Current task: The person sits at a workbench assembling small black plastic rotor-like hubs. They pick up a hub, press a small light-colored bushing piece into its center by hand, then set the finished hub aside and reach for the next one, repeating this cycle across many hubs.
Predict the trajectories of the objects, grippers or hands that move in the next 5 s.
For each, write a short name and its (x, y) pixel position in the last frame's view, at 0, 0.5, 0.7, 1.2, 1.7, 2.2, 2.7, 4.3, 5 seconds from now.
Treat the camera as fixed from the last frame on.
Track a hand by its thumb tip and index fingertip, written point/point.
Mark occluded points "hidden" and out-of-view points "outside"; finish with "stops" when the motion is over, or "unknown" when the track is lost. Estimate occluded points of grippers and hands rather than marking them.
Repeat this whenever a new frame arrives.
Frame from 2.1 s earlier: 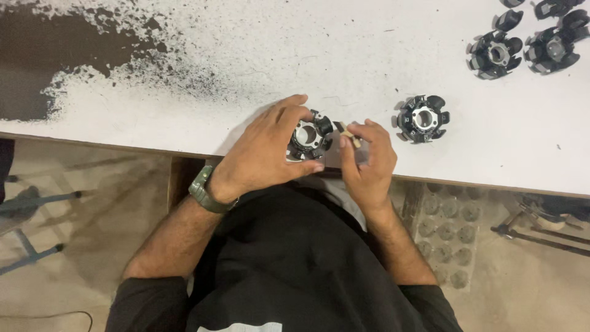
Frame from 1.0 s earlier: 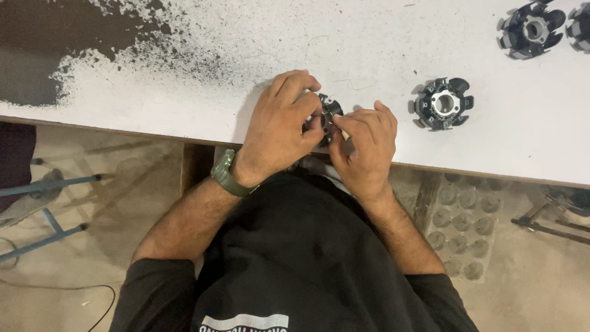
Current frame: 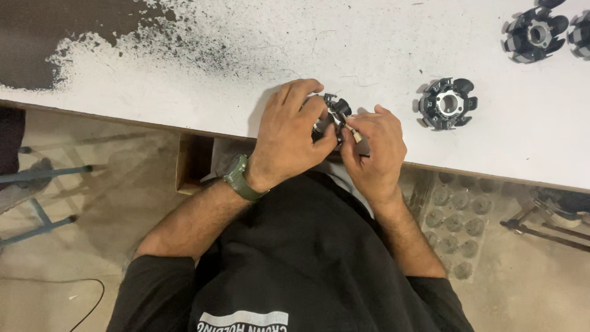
small blade tool with cream handle: (352, 132) (352, 132) (352, 131) (352, 132) (347, 135) (358, 127) (356, 124) (483, 95) (356, 120)
black hub with metal center: (327, 121) (327, 122) (329, 122) (324, 120) (323, 120) (322, 123) (322, 124) (454, 94) (506, 82)
black hub with metal center: (447, 103) (447, 103) (447, 103) (447, 103) (447, 103) (447, 103) (447, 103) (520, 89) (556, 88)
black hub with metal center: hidden hidden hidden hidden hidden outside outside outside (326, 117)
left hand: (326, 127)/(320, 117) (327, 127)/(322, 121) (333, 121)/(325, 118) (324, 119)/(317, 120) (322, 120)/(320, 116) (316, 108)/(317, 98) (314, 110)/(315, 102) outside (326, 135)/(316, 95)
right hand: (346, 130)/(351, 120) (345, 128)/(348, 120) (345, 131)/(348, 121) (344, 129)/(348, 120) (341, 128)/(341, 120) (349, 123)/(355, 115) (347, 122)/(353, 113) (477, 107)/(482, 97) (349, 124)/(355, 105)

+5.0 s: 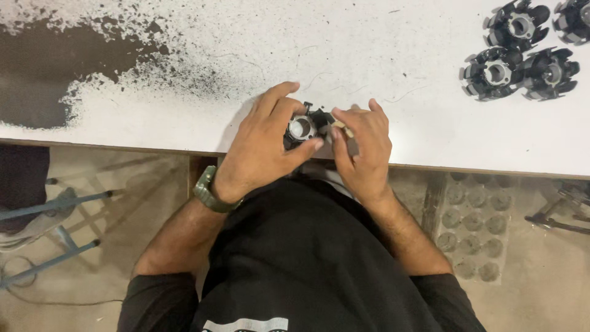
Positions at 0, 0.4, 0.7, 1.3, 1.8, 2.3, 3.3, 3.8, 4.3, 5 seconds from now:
small blade tool with cream handle: (342, 127) (333, 131) (329, 139) (334, 136) (326, 140) (332, 136) (327, 141) (327, 136) (470, 92) (352, 134)
black hub with metal center: (493, 73) (493, 73) (493, 73) (493, 73) (493, 73) (493, 73) (493, 73) (493, 73) (500, 73) (505, 78)
black hub with metal center: (304, 128) (300, 128) (301, 129) (306, 133) (305, 135) (300, 133) (310, 133) (320, 131) (445, 82) (450, 83)
black hub with metal center: hidden hidden (43, 59) (43, 59) (43, 59) (43, 59) hidden hidden hidden (317, 131)
left hand: (315, 144)/(301, 107) (300, 126)/(290, 112) (304, 130)/(302, 120) (309, 129)/(301, 128) (307, 135)/(299, 135) (294, 120)/(290, 113) (297, 138)/(294, 120) (302, 135)/(299, 120) unknown
right hand: (337, 131)/(338, 113) (326, 131)/(323, 115) (322, 134)/(318, 121) (328, 135)/(321, 123) (322, 135)/(314, 126) (326, 132)/(321, 120) (319, 138)/(314, 128) (332, 134)/(322, 127) (465, 103)/(473, 89) (344, 134)/(345, 121)

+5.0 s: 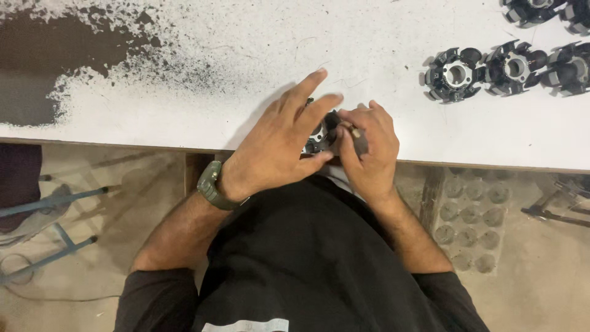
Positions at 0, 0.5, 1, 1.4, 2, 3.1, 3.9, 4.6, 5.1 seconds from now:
small blade tool with cream handle: (352, 130) (345, 132) (341, 131) (348, 133) (343, 133) (343, 134) (438, 85) (348, 127) (346, 125)
black hub with metal center: (454, 75) (454, 75) (454, 75) (454, 75) (454, 75) (454, 75) (468, 62) (496, 43) (496, 43)
black hub with metal center: (319, 130) (314, 124) (313, 126) (317, 126) (312, 130) (321, 128) (415, 91) (454, 78) (454, 78)
black hub with metal center: hidden hidden hidden hidden (159, 41) (159, 41) (247, 93) (315, 133) (313, 130)
left hand: (325, 151)/(331, 98) (317, 127)/(314, 114) (315, 130)/(310, 124) (317, 124)/(313, 119) (312, 128)/(303, 115) (306, 132)/(305, 115) unknown
right hand: (344, 129)/(344, 116) (337, 129)/(336, 116) (333, 129)/(328, 116) (338, 130)/(336, 118) (338, 130)/(331, 119) (335, 130)/(329, 121) (430, 89)/(432, 80) (340, 126)/(342, 114) (338, 124)/(337, 113)

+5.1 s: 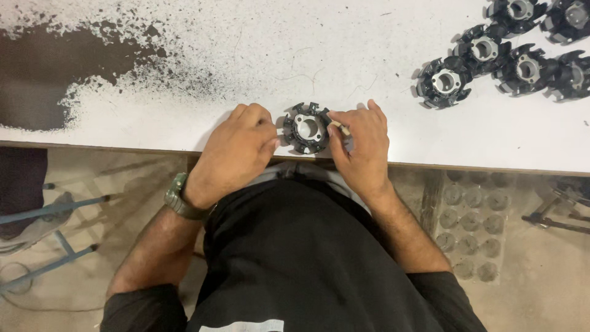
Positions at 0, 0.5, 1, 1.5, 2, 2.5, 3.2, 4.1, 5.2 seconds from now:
small blade tool with cream handle: (341, 128) (335, 138) (334, 135) (336, 137) (339, 138) (342, 132) (337, 142) (462, 107) (342, 131)
black hub with metal center: (443, 83) (443, 83) (443, 83) (443, 83) (443, 83) (443, 83) (443, 83) (445, 63) (444, 54)
black hub with metal center: (307, 128) (306, 129) (308, 130) (308, 130) (306, 134) (311, 133) (313, 139) (437, 112) (449, 103)
black hub with metal center: hidden hidden hidden hidden hidden hidden (98, 48) hidden (309, 137)
left hand: (277, 141)/(273, 138) (310, 134)/(308, 120) (309, 136)/(305, 131) (309, 131)/(304, 125) (305, 129)/(297, 108) (308, 128)/(305, 121) (302, 132)/(301, 116) unknown
right hand: (333, 127)/(332, 116) (330, 136)/(328, 124) (328, 133)/(325, 123) (329, 135)/(326, 124) (332, 133)/(328, 124) (334, 129)/(333, 119) (329, 136)/(326, 129) (459, 118)/(459, 108) (332, 130)/(333, 120)

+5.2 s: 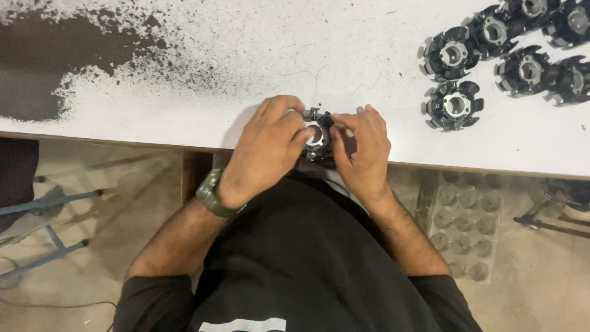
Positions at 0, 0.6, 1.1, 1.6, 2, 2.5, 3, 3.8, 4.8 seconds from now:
small blade tool with cream handle: (345, 130) (343, 141) (341, 140) (341, 140) (353, 145) (350, 130) (344, 140) (346, 143) (441, 107)
black hub with metal center: (454, 104) (454, 104) (454, 104) (454, 104) (454, 104) (454, 104) (454, 104) (454, 104) (471, 98)
black hub with metal center: (313, 135) (314, 132) (315, 131) (316, 129) (312, 132) (317, 130) (319, 137) (322, 138) (417, 111)
left hand: (310, 134)/(299, 129) (319, 136)/(314, 121) (316, 139)/(311, 132) (315, 132)/(312, 127) (306, 126)/(301, 102) (315, 121)/(312, 119) (316, 122)/(316, 113) (309, 133)/(309, 123) unknown
right hand: (335, 128)/(336, 118) (336, 139)/(337, 127) (332, 140)/(332, 127) (334, 139)/(332, 127) (345, 138)/(346, 129) (342, 129)/(345, 119) (335, 136)/(335, 127) (336, 139)/(336, 131) (433, 109)/(436, 101)

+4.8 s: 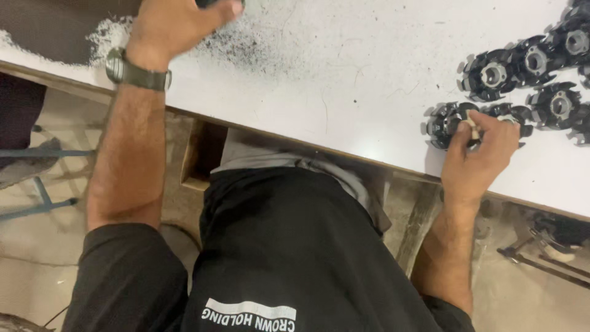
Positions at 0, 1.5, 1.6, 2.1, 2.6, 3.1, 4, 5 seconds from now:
small blade tool with cream handle: (473, 127) (368, 132) (371, 128) (360, 125) (364, 134) (361, 142) (361, 139) (368, 132)
black hub with metal center: (508, 123) (526, 129) stops
black hub with metal center: (451, 126) (477, 124) stops
black hub with metal center: hidden (333, 124) (331, 122) (341, 130) stops
right hand: (464, 128)/(470, 120) (362, 132)/(369, 122) (363, 129)/(372, 119) (350, 118)/(360, 110) (355, 127)/(364, 122) (352, 140)/(359, 125) (352, 138)/(356, 125) (358, 128)/(364, 119)

